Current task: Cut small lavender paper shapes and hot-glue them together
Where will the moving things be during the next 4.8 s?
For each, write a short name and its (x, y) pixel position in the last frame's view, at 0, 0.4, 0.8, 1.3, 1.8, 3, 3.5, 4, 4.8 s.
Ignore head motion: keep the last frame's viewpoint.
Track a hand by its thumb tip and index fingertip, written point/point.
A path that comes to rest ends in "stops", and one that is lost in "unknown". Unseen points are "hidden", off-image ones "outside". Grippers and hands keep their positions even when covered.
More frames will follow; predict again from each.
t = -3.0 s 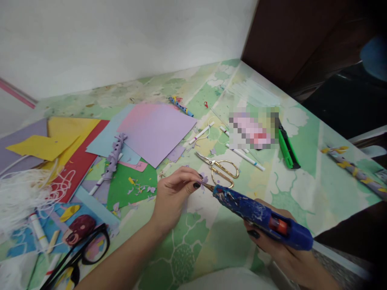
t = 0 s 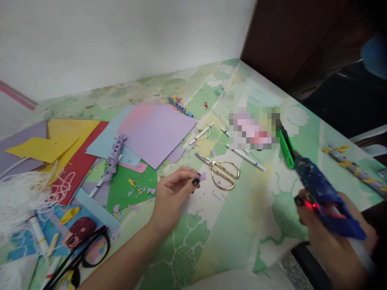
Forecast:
small lavender paper bow shape: (202, 176) (202, 178) (205, 180) (208, 184) (209, 184) (208, 185) (208, 186) (206, 183) (208, 186)
left hand: (198, 180)/(199, 180) (197, 180)/(198, 183) (199, 182)/(202, 186) (203, 186)/(207, 190) (204, 188)/(207, 191) (205, 189)/(207, 192) (204, 188)/(207, 192) (201, 183)/(204, 189) (203, 183)/(206, 191)

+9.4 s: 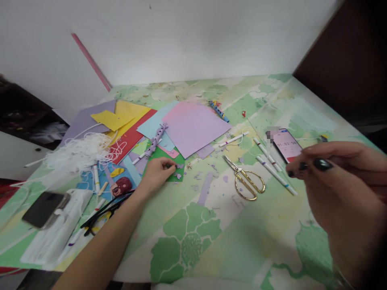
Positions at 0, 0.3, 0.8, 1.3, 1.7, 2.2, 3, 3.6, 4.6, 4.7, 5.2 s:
small lavender paper bow shape: (179, 166) (172, 158) hidden hidden hidden hidden hidden hidden hidden hidden hidden
lavender paper strip: (206, 189) (206, 189) (206, 189) (206, 189) (206, 189) (206, 189) (206, 189) (214, 180) (211, 130) stops
left hand: (176, 167)/(178, 167) (170, 161)/(171, 160) (172, 163)/(171, 163) (169, 160)/(166, 161) (174, 158)/(166, 159) (205, 176)/(194, 172) (205, 189)/(204, 184) (205, 188)/(204, 191) (213, 148)/(217, 146) (213, 149)/(215, 146) (212, 148)/(209, 148)

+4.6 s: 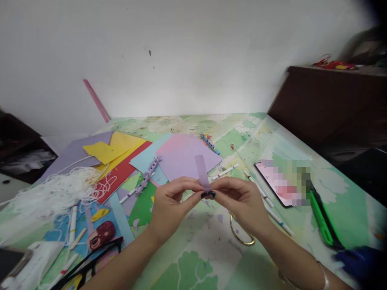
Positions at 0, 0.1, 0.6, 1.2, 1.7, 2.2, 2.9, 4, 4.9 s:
gold scissors: (238, 225) (238, 225) (238, 225) (238, 225) (238, 225) (238, 225) (238, 225) (235, 213) (237, 216)
lavender paper strip: (203, 173) (201, 173) (201, 174) (200, 178) (199, 178) (204, 176) (210, 178) (200, 174) (202, 179)
left hand: (205, 192)/(208, 191) (205, 192)/(206, 191) (204, 191)/(201, 191) (204, 191)/(198, 191) (204, 193)/(195, 188) (206, 196)/(197, 182) (204, 198)/(196, 191) (199, 191)/(200, 183) (200, 192)/(202, 184)
right hand: (209, 194)/(208, 191) (208, 194)/(210, 191) (206, 197)/(210, 196) (207, 198)/(214, 187) (205, 200)/(214, 191) (210, 194)/(221, 193) (211, 198)/(215, 189) (239, 213)/(238, 210) (230, 225)/(229, 215)

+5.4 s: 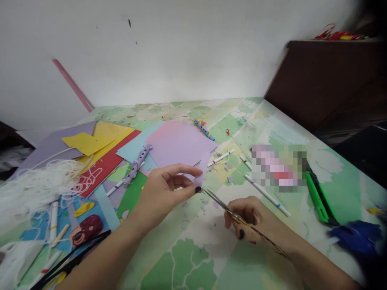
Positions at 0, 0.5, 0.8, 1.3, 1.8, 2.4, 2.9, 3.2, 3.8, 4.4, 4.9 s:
gold scissors: (237, 217) (242, 221) (241, 221) (240, 222) (239, 221) (240, 207) (241, 208) (244, 209) (246, 207) (236, 216) (236, 217)
lavender paper strip: (202, 169) (213, 180) (215, 181) (216, 182) (215, 182) (206, 168) stops
small folded lavender paper piece: hidden hidden hidden hidden hidden (194, 186) (225, 212) (226, 222) (225, 209) (216, 193) (216, 196)
left hand: (200, 187)/(203, 177) (206, 200)/(211, 191) (206, 200)/(213, 192) (206, 201)/(213, 193) (205, 202)/(213, 193) (192, 188)/(199, 169) (215, 207)/(236, 202) (220, 214)/(248, 212) (231, 208)/(226, 210) (215, 194)/(217, 194) (214, 197)/(217, 197)
right hand: (233, 235)/(231, 232) (228, 236)/(228, 234) (227, 237)/(227, 234) (226, 239)/(228, 237) (225, 239)/(228, 237) (224, 213)/(234, 217) (227, 208)/(221, 212) (226, 216)/(227, 218) (225, 203)/(228, 206) (227, 213)/(233, 218) (226, 211)/(233, 216)

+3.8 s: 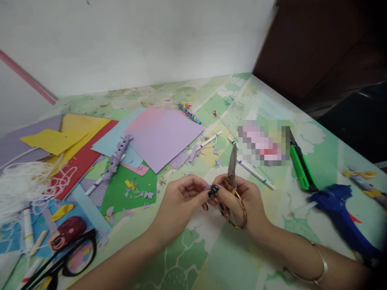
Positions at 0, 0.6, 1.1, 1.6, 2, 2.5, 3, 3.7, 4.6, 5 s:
gold scissors: (232, 187) (222, 197) (222, 198) (223, 198) (223, 196) (222, 196) (222, 196) (221, 195) (228, 194) (225, 195)
small folded lavender paper piece: (211, 192) (199, 177) (200, 180) (200, 182) (200, 185) (192, 183) (190, 186) (190, 187) (196, 176) (198, 178)
left hand: (216, 190)/(212, 192) (197, 178)/(199, 178) (197, 182)/(201, 181) (198, 182)/(200, 181) (197, 184)/(199, 181) (191, 191)/(197, 187) (186, 193)/(195, 192) (188, 193)/(194, 195) (196, 176)/(197, 172) (199, 180)/(197, 176)
right hand: (211, 186)/(215, 188) (213, 195)/(219, 200) (213, 193)/(220, 198) (213, 193)/(220, 198) (215, 193)/(222, 198) (216, 191)/(226, 201) (216, 194)/(224, 196) (217, 191)/(227, 196) (216, 192)/(223, 194) (216, 191)/(223, 194)

